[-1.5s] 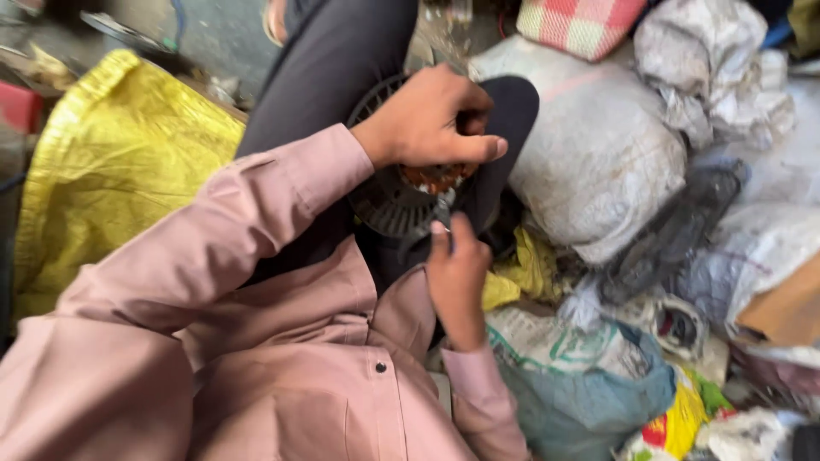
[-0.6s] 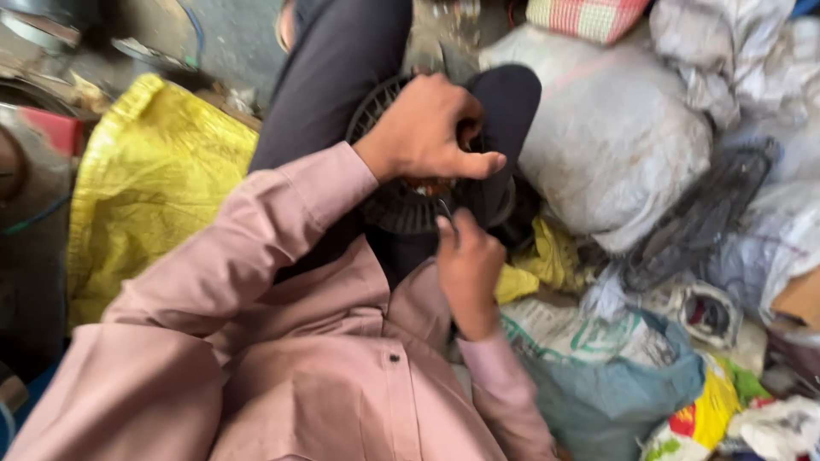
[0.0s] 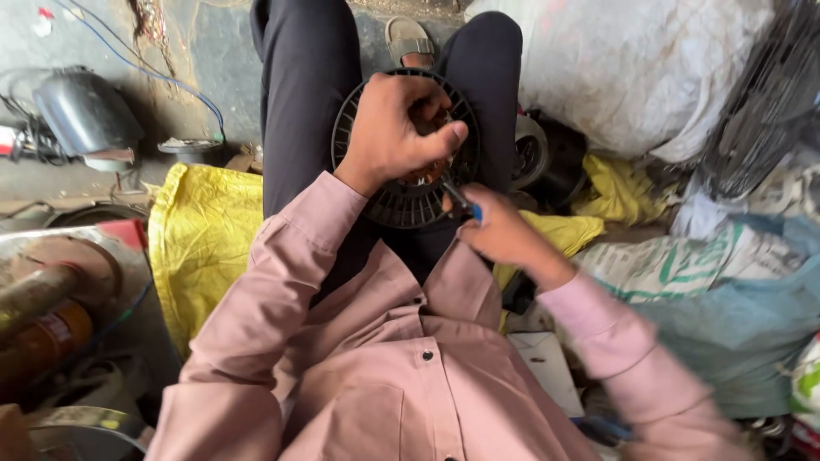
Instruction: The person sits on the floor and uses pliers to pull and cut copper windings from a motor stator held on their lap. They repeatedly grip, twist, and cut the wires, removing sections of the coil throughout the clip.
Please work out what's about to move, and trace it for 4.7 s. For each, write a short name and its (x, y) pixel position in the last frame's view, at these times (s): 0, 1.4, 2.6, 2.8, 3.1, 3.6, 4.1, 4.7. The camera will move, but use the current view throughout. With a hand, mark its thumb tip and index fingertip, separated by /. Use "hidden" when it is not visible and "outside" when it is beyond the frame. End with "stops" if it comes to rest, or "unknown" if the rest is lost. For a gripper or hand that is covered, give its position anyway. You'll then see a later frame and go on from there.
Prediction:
motor stator with copper windings: (418, 143) (426, 150) (430, 151) (435, 151) (437, 152) (440, 154) (440, 149) (471, 146)
blue-handled cutting pliers: (464, 204) (473, 195) (465, 203) (461, 207) (453, 204) (461, 198) (463, 216) (464, 227)
left hand: (461, 134)/(429, 113) (462, 130)/(438, 115) (471, 148)/(451, 116) (473, 150)/(451, 118) (473, 145)/(446, 116) (465, 132)/(442, 116) (471, 133)/(446, 119) (488, 134)/(451, 134)
right hand: (458, 231)/(446, 206) (472, 216)/(456, 206) (478, 233)/(464, 225) (474, 231)/(457, 216) (455, 225)/(465, 201) (482, 222)/(481, 195) (473, 251)/(469, 232) (497, 263)/(462, 242)

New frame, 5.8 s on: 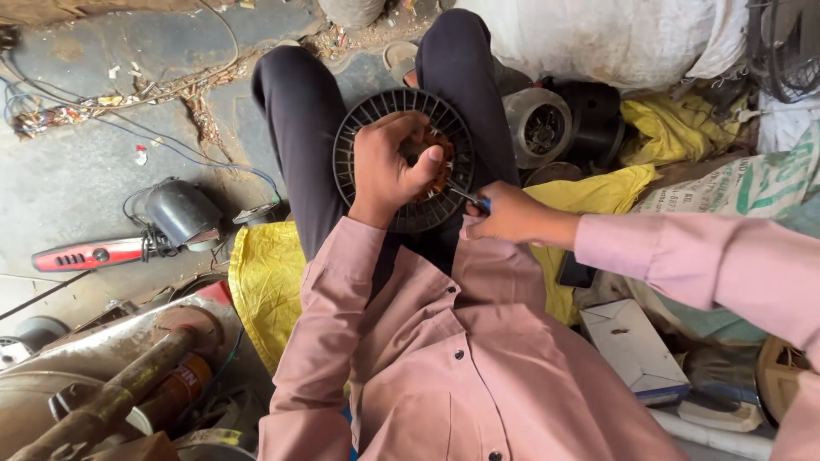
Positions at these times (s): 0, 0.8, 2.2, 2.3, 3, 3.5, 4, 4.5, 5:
motor stator with copper windings: (416, 161) (430, 156) (444, 170) (444, 168) (433, 173) (427, 175) (414, 172) stops
blue-handled cutting pliers: (473, 201) (472, 204) (476, 218) (476, 219) (477, 207) (477, 211) (474, 204) (480, 205) (481, 197)
left hand: (445, 148)/(424, 126) (448, 145)/(415, 145) (455, 169)/(420, 155) (455, 167)/(420, 153) (452, 169)/(421, 153) (447, 168)/(417, 153) (442, 167)/(419, 148) (433, 164)/(404, 150) (441, 159)/(427, 143)
right hand: (469, 236)/(483, 222) (472, 245)/(481, 224) (491, 229)/(474, 212) (491, 228)/(473, 212) (492, 220)/(472, 201) (485, 217)/(470, 197) (467, 212)/(462, 195) (479, 237)/(470, 216) (470, 227)/(493, 211)

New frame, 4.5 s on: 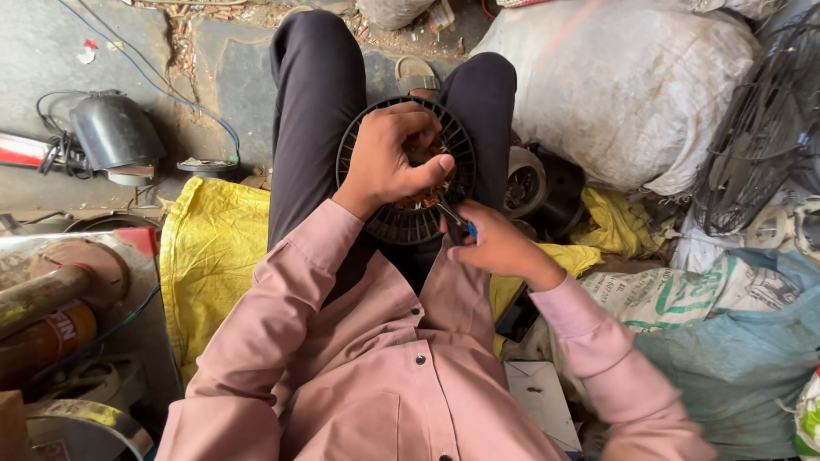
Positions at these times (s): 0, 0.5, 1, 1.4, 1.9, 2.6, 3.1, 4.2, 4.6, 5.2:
motor stator with copper windings: (415, 168) (418, 167) (438, 158) (449, 160) (444, 163) (434, 161) (400, 146) (413, 151) (425, 158) (449, 169)
blue-handled cutting pliers: (459, 223) (461, 216) (508, 222) (537, 227) (538, 227) (538, 266) (494, 202) (477, 197) (452, 197) (450, 232)
left hand: (449, 162)/(416, 143) (455, 161)/(437, 145) (446, 164)/(424, 148) (415, 184)/(413, 162) (394, 160)/(411, 158) (377, 76)/(413, 129) (343, 84)/(377, 105) (387, 106)/(385, 116) unknown
right hand: (449, 252)/(446, 230) (442, 241)/(469, 232) (483, 223)/(489, 217) (525, 223)/(524, 219) (530, 225)/(535, 211) (533, 273)/(533, 247) (493, 210)/(476, 179) (487, 194)/(460, 177) (461, 201)/(444, 186) (450, 226)/(448, 210)

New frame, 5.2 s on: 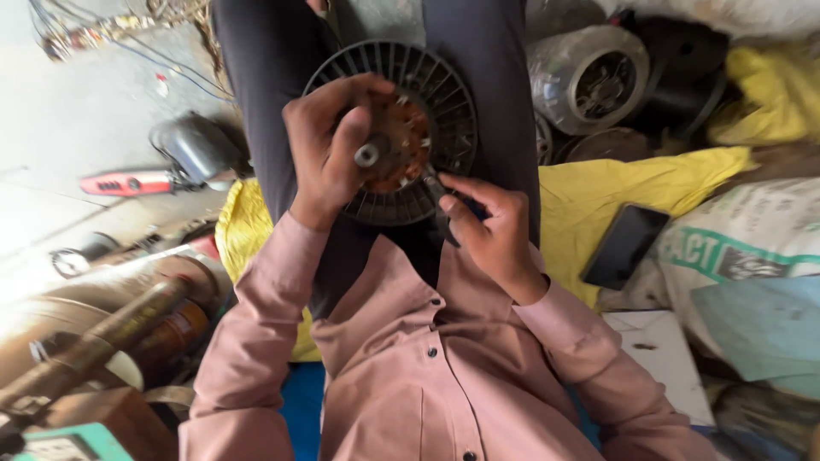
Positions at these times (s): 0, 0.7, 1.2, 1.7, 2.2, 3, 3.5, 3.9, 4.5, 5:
motor stator with copper windings: (387, 142) (428, 103) (379, 135) (376, 134) (398, 110) (336, 164) (352, 156) stops
blue-handled cutting pliers: (446, 204) (501, 185) (503, 190) (506, 187) (537, 170) (478, 184) (453, 172) (440, 175) (435, 192) (446, 184)
left hand: (363, 111)/(378, 96) (428, 114)/(382, 81) (263, 88)/(346, 98) (264, 96)/(346, 109) (398, 134)/(375, 101) (389, 159)/(330, 61) (375, 154)/(383, 103) (384, 146)/(375, 101) (374, 142)/(370, 95) (370, 133)/(363, 98)
right hand: (442, 198)/(440, 175) (501, 195)/(503, 157) (498, 191)/(500, 164) (501, 187)/(502, 164) (532, 179)/(544, 156) (472, 193)/(463, 175) (441, 180)/(439, 166) (428, 178)/(426, 166) (423, 186)/(424, 177) (433, 180)/(431, 169)

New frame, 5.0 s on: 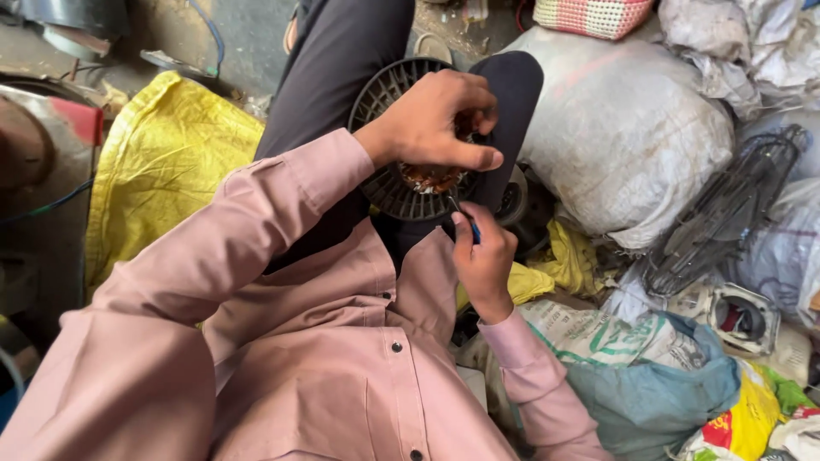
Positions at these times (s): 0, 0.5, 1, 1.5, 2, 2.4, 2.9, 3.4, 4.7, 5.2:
motor stator with copper windings: (434, 155) (435, 158) (444, 161) (447, 150) (459, 153) (475, 155) (471, 163) (461, 164) (509, 162) (477, 172)
blue-handled cutting pliers: (466, 222) (473, 221) (479, 215) (470, 225) (478, 221) (466, 228) (469, 228) (459, 230) (453, 238) (499, 263)
left hand: (489, 160)/(471, 129) (483, 156)/(458, 136) (475, 135)/(465, 121) (487, 165)/(461, 136) (490, 153)/(463, 124) (506, 165)/(513, 136) (512, 162)/(494, 145) (506, 176)/(491, 147) (525, 170)/(500, 160) (464, 99)/(474, 137)
right hand: (458, 213)/(460, 204) (463, 214)/(467, 204) (478, 213)/(485, 212) (452, 230)/(462, 213) (456, 258)/(465, 236) (460, 248)/(475, 237) (467, 246)/(469, 228) (452, 242)/(460, 239) (436, 240)/(454, 262) (489, 253)/(495, 245)

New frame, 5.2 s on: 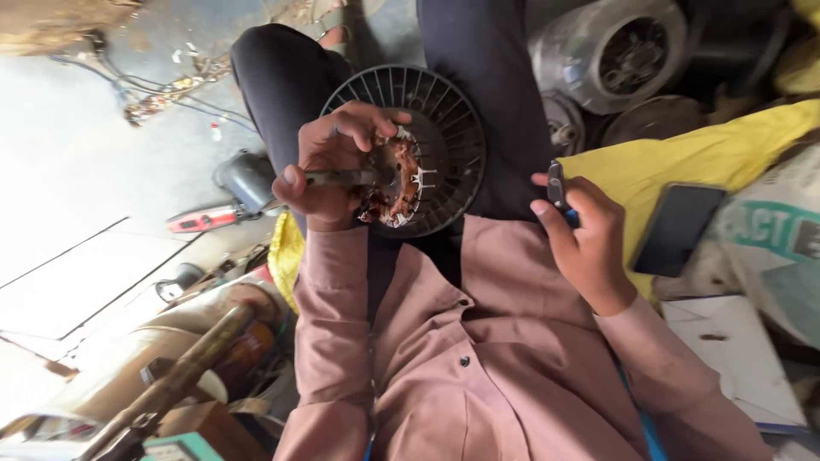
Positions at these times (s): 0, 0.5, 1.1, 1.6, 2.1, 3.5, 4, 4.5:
motor stator with copper windings: (391, 178) (397, 177) (412, 180) (385, 187) (379, 184) (378, 169) (374, 178) (362, 190)
blue-handled cutting pliers: (560, 200) (532, 217) (504, 211) (486, 204) (469, 206) (468, 197) (488, 202) (520, 197)
left hand: (288, 166)/(367, 147) (272, 156)/(362, 149) (402, 183)/(405, 149) (397, 180)/(384, 151) (403, 184)/(385, 150) (400, 169)/(389, 119) (382, 178)/(378, 138) (336, 192)/(361, 149)
right hand: (535, 198)/(541, 182) (520, 224)/(518, 198) (518, 233)/(512, 203) (493, 209)/(514, 210) (468, 209)/(479, 206) (451, 191)/(454, 173) (479, 225)/(485, 202) (489, 190)/(527, 204)

